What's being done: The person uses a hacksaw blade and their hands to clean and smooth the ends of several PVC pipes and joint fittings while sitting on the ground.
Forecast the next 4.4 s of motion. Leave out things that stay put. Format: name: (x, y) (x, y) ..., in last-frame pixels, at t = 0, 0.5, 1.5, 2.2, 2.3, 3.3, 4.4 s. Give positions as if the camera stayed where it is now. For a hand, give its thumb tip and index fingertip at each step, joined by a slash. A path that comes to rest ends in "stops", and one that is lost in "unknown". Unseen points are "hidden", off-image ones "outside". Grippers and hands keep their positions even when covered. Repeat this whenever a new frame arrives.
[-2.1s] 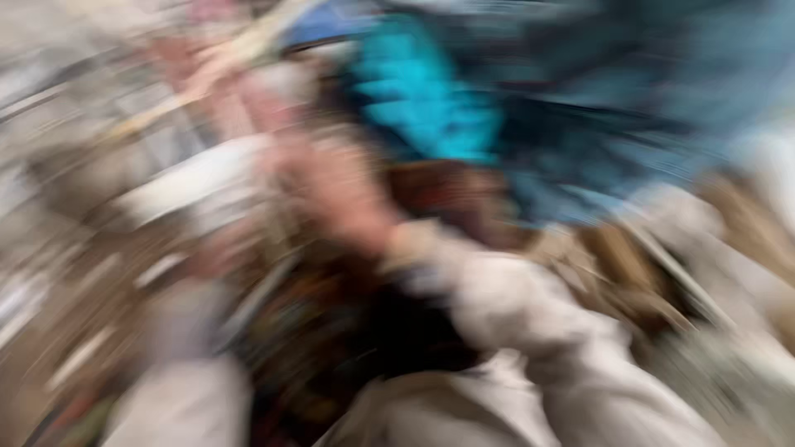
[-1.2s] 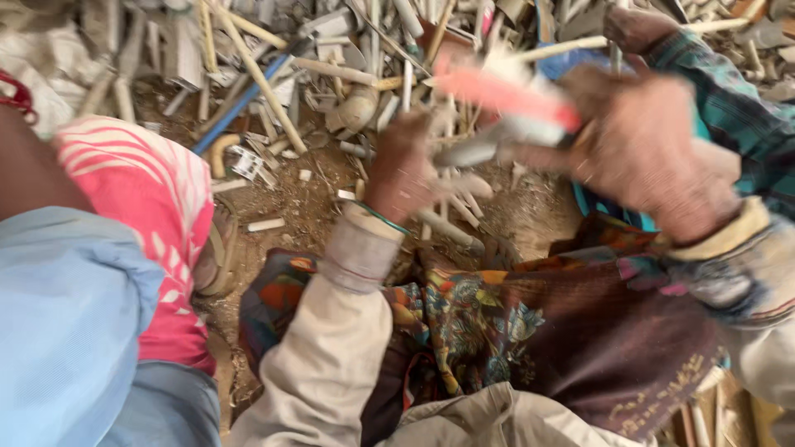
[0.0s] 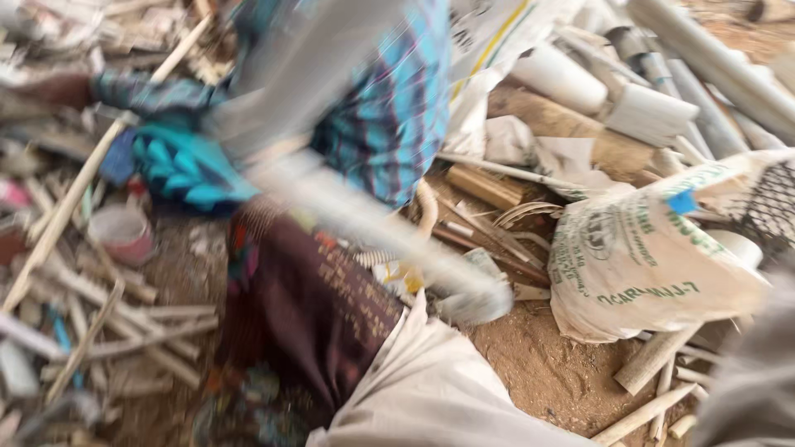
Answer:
red hacksaw blade: hidden hidden (155, 323) (119, 302) (68, 297) (131, 297) (137, 290)
grey PVC pipe with elbows and white tee: (267, 168) (289, 108) outside outside outside outside outside
left hand: (213, 171)/(216, 171) (160, 326)/(165, 315) (194, 389)/(215, 382) (204, 347)/(219, 364) (206, 347)/(222, 365) (213, 353)/(227, 375) (222, 349)/(228, 368)
right hand: (289, 39)/(306, 41) (238, 125)/(249, 122) (172, 315)/(171, 303) (122, 284)/(111, 286) (106, 279)/(108, 280) (166, 265)/(169, 261) (152, 276)/(159, 277)

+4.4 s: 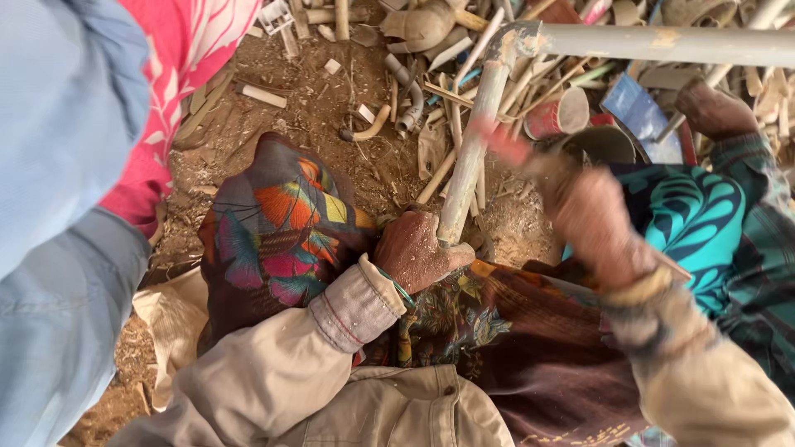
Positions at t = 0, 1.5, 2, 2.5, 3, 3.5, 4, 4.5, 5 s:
red hacksaw blade: (522, 156) (500, 179) (523, 135) (459, 191) (519, 155) (499, 146) (511, 101) (442, 128) (470, 146)
grey PVC pipe with elbows and white tee: (509, 43) (498, 63) (545, 55) (501, 80) (502, 69) (549, 78) (482, 121) (429, 159) (443, 111)
left hand: (467, 253)/(435, 247) (466, 260)/(438, 252) (462, 270)/(441, 243) (435, 254)/(421, 231) (452, 263)/(431, 237) (433, 272)/(413, 247) (454, 147)/(418, 157) (451, 86)/(423, 121) (433, 85)/(422, 135)
right hand: (543, 177)/(532, 176) (514, 190)/(516, 199) (491, 154)/(495, 174) (477, 212)/(482, 222) (519, 177)/(516, 190) (474, 155)/(470, 164) (502, 98)/(480, 123) (448, 146)/(432, 161) (482, 160)/(450, 174)

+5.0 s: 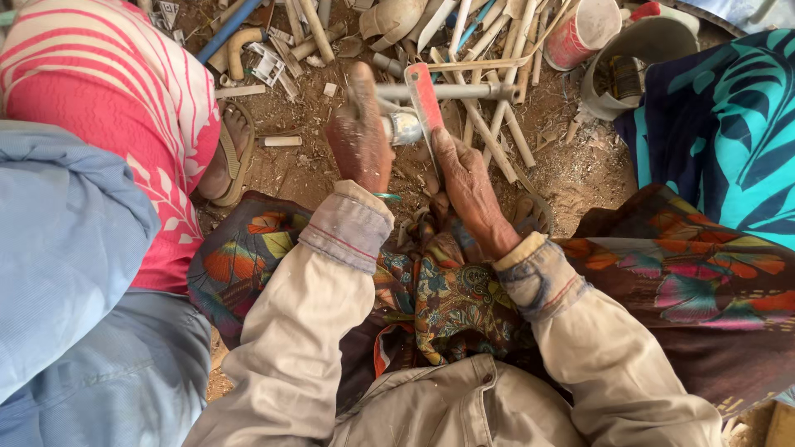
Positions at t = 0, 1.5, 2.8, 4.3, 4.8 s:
red hacksaw blade: (431, 122) (529, 122) (528, 193) (498, 169) (512, 189)
grey PVC pipe with elbows and white tee: (391, 97) (423, 140) (387, 145) (390, 159) (397, 155)
left hand: (363, 79)/(386, 127) (483, 143)/(491, 150) (476, 182)/(471, 180) (481, 200)/(466, 203) (488, 202)/(473, 218)
right hand: (445, 132)/(426, 156) (494, 123)/(484, 139) (520, 210)/(500, 222) (512, 196)/(516, 197) (523, 200)/(532, 216)

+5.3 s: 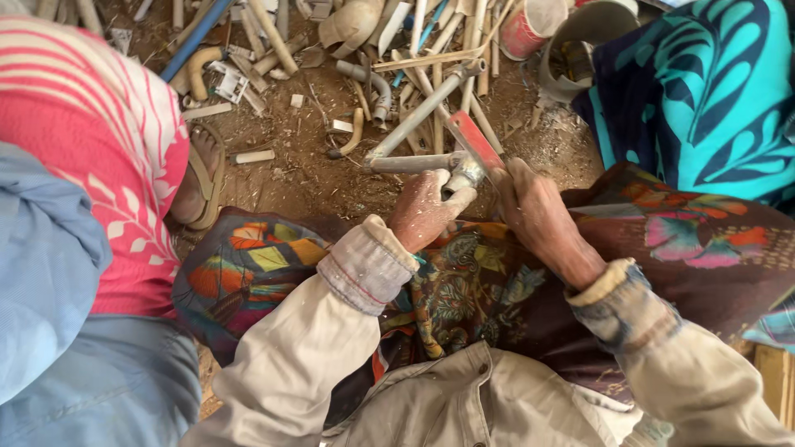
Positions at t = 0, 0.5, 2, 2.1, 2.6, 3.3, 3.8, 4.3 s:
red hacksaw blade: (488, 156) (489, 172) (498, 183) (499, 169) (499, 190) (484, 154) (485, 118) (471, 106)
grey PVC pipe with elbows and white tee: (374, 161) (380, 150) (367, 148) (368, 150) (372, 153) (371, 161) (392, 161) (407, 141)
left hand: (468, 188)/(451, 198) (476, 191)/(459, 190) (480, 215)/(460, 210) (483, 215)/(458, 213) (487, 222)/(468, 220) (468, 174)/(448, 185) (463, 155)/(459, 153) (455, 140)/(455, 152)
right hand: (497, 183)/(506, 190) (506, 190)/(515, 189) (516, 194)/(533, 198) (517, 187)/(534, 193) (522, 190)/(531, 193) (508, 162)/(522, 166) (494, 134)/(504, 146) (481, 122)/(497, 137)

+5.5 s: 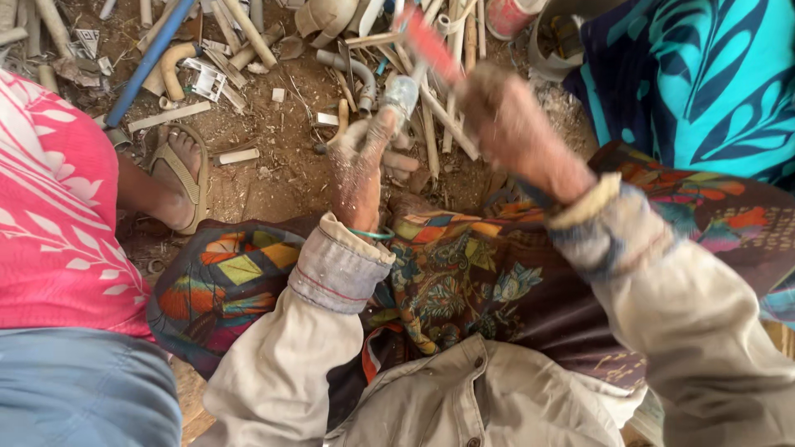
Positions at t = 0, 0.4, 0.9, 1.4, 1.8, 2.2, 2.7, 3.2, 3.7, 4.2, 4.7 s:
red hacksaw blade: (445, 65) (421, 68) (475, 106) (417, 81) (444, 58) (573, 19) (571, 65) (565, 19) (498, 58) (428, 139) (569, 108)
grey PVC pipe with elbows and white tee: (397, 106) (395, 105) (387, 127) (391, 124) (408, 126) (426, 138) (375, 148) (392, 170) (443, 198) (435, 239) (400, 222)
left hand: (383, 112)/(400, 124) (380, 105)/(397, 120) (364, 101)/(376, 110) (370, 98)/(381, 117) (367, 101)/(361, 95) (450, 131)/(427, 122) (306, 73)/(328, 93) (367, 113)/(366, 130) (408, 74)/(383, 49) (446, 57)/(414, 14) (403, 9)/outside
right hand: (463, 92)/(465, 115) (435, 93)/(443, 117) outside/(457, 35) (390, 115)/(391, 104) (413, 86)/(417, 85) (540, 14)/(530, 15) (542, 62)/(529, 75) (524, 29)/(510, 41) (460, 87)/(462, 88) (410, 162)/(433, 151) (446, 89)/(456, 80)

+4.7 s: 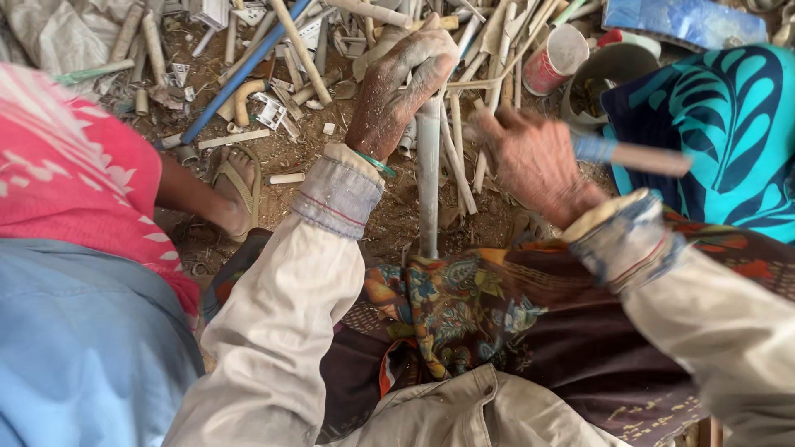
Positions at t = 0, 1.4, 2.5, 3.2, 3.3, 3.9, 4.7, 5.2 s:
red hacksaw blade: (584, 149) (578, 104) (445, 105) (428, 121) (430, 122) (496, 89) (463, 99) (458, 102)
grey PVC pipe with elbows and white tee: (429, 230) (445, 192) (413, 187) (400, 199) (394, 195) (391, 206) (461, 64) (466, 58)
left hand: (445, 61)/(450, 40) (440, 62)/(446, 50) (420, 71)/(442, 63) (394, 74)/(425, 66) (395, 77)/(424, 71) (390, 31)/(396, 51) (449, 28)/(425, 77) (453, 47)/outside
right hand: (477, 129)/(486, 122) (467, 124)/(465, 108) (466, 99)/(482, 93) (443, 120)/(454, 120) (442, 124)/(455, 124) (509, 112)/(497, 130) (459, 115)/(423, 126) (445, 127)/(419, 117)

